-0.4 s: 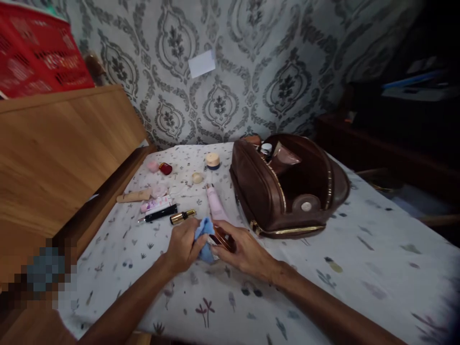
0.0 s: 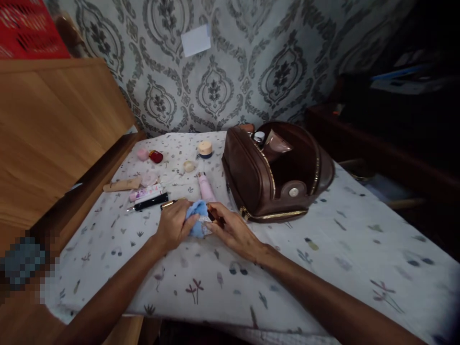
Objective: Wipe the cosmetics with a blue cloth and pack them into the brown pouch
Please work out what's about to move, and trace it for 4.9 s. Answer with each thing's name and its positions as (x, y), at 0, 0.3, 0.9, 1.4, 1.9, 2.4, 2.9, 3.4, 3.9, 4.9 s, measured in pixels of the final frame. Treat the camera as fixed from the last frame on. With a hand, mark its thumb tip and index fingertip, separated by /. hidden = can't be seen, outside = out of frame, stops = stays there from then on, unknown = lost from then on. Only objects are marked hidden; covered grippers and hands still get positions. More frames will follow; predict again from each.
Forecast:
blue cloth: (197, 217) (192, 218) (184, 212) (194, 218) (188, 221) (180, 221) (184, 219) (184, 216) (198, 209) (195, 226)
square gold compact with silver glitter lid: (212, 218) (205, 224) (204, 226) (206, 225) (205, 218) (205, 220) (206, 217) (206, 222) (213, 210) (200, 216)
left hand: (196, 214)/(197, 214) (191, 210)/(192, 220) (182, 199)/(186, 189) (198, 225)/(200, 209) (205, 242)/(190, 191) (195, 230)/(191, 210) (196, 250)/(189, 196) (189, 221)/(194, 207) (194, 226)/(206, 210) (185, 220)/(190, 232)
right hand: (206, 224)/(205, 214) (207, 227)/(207, 218) (204, 231)/(206, 224) (205, 227)/(210, 225) (207, 216)/(212, 213) (211, 211)/(208, 214) (211, 212)/(207, 196) (209, 216)/(211, 211) (213, 208)/(218, 198) (203, 223)/(211, 204)

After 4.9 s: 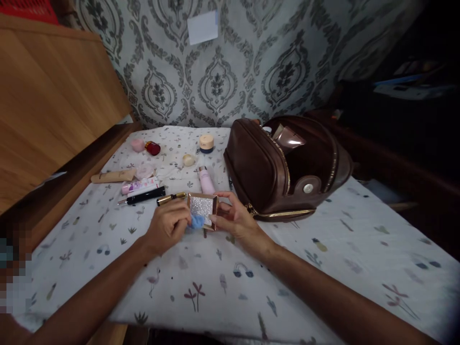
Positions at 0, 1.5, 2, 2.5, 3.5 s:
blue cloth: (196, 221) (180, 223) (214, 249) (292, 171) (280, 147)
square gold compact with silver glitter lid: (203, 210) (207, 220) (235, 240) (245, 251) (340, 138)
left hand: (185, 214)/(190, 228) (185, 201)/(187, 201) (219, 233)/(215, 241) (300, 158)/(288, 157) (291, 127)/(285, 136)
right hand: (208, 217)/(214, 197) (213, 221)/(206, 198) (224, 259)/(218, 219) (244, 276)/(241, 218) (343, 153)/(329, 113)

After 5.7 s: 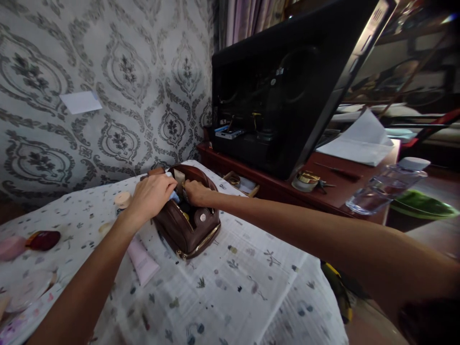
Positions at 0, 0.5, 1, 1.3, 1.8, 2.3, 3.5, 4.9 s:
blue cloth: (174, 195) (175, 194) (176, 196) (177, 197) (179, 198) (170, 189) (146, 282) (39, 295)
left hand: (173, 184)/(176, 187) (174, 183)/(177, 187) (175, 184)/(178, 187) (176, 183)/(179, 185) (178, 183)/(184, 181) (164, 180)/(170, 175) (143, 284)/(148, 277) (43, 266)/(35, 277)

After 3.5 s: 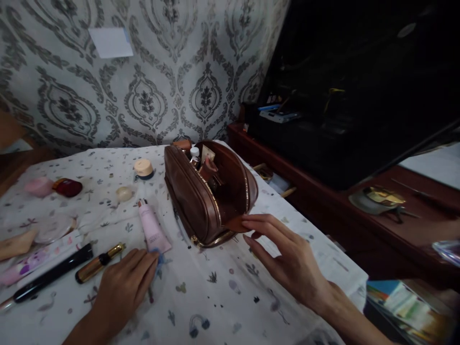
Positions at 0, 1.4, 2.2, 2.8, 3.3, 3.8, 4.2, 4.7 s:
blue cloth: (157, 261) (63, 236) (79, 248) (83, 247) (101, 266) (123, 288) (107, 299) (116, 292)
round clear jar with pink lid: (55, 229) hidden (89, 219) (93, 217) (130, 252) (134, 260) (140, 286) (139, 288)
plain pale pink tube: (152, 228) (152, 228) (152, 228) (152, 228) (144, 231) (132, 246) stops
left hand: (155, 263)/(160, 255) (66, 212)/(60, 219) (101, 214)/(96, 221) (107, 214)/(98, 214) (144, 256)/(138, 240) (128, 288)/(129, 254) (94, 305)/(112, 281) (139, 304)/(130, 269)
right hand: (250, 235)/(241, 225) (141, 276)/(128, 277) (144, 278)/(134, 270) (146, 273)/(138, 272) (152, 263)/(145, 267) (148, 271)/(144, 248) (139, 317)/(128, 252) (136, 317)/(130, 248)

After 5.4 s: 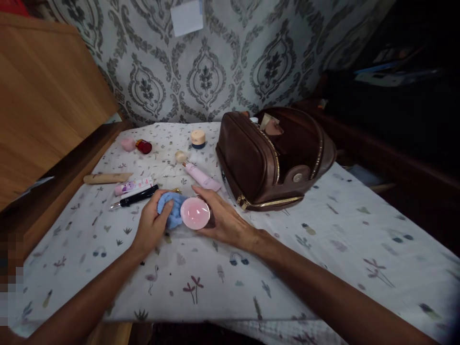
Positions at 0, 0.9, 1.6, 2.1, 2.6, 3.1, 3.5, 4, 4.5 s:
blue cloth: (171, 209) (196, 206) (181, 199) (187, 192) (181, 206) (183, 213) (182, 215) (181, 226) (182, 229)
round clear jar with pink lid: (195, 213) (202, 210) (194, 208) (204, 204) (207, 191) (200, 202) (197, 199) (193, 203) (193, 204)
left hand: (174, 198)/(175, 196) (206, 215)/(207, 195) (192, 195)/(191, 190) (192, 204)/(195, 201) (191, 206)/(189, 195) (202, 221)/(197, 182) (200, 215)/(194, 187) (186, 194)/(198, 194) (191, 204)/(199, 195)
right hand: (194, 228)/(191, 186) (196, 222)/(198, 196) (194, 224)/(194, 193) (195, 211)/(197, 193) (214, 184)/(209, 185) (204, 200)/(195, 191) (196, 217)/(195, 185) (195, 223)/(191, 188) (194, 225)/(192, 186)

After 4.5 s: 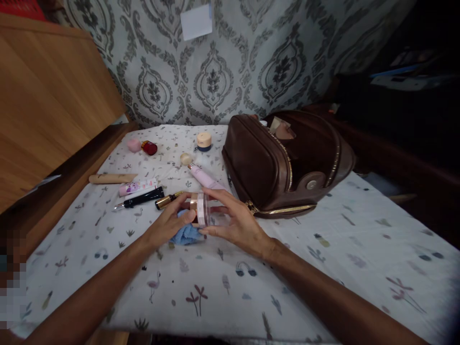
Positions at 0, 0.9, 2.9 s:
blue cloth: (186, 235) (187, 222) (184, 224)
left hand: (196, 209)/(204, 200) (208, 231)/(201, 189) (199, 209)/(201, 203)
right hand: (199, 232)/(198, 190) (208, 203)/(199, 202) (210, 213)/(204, 197)

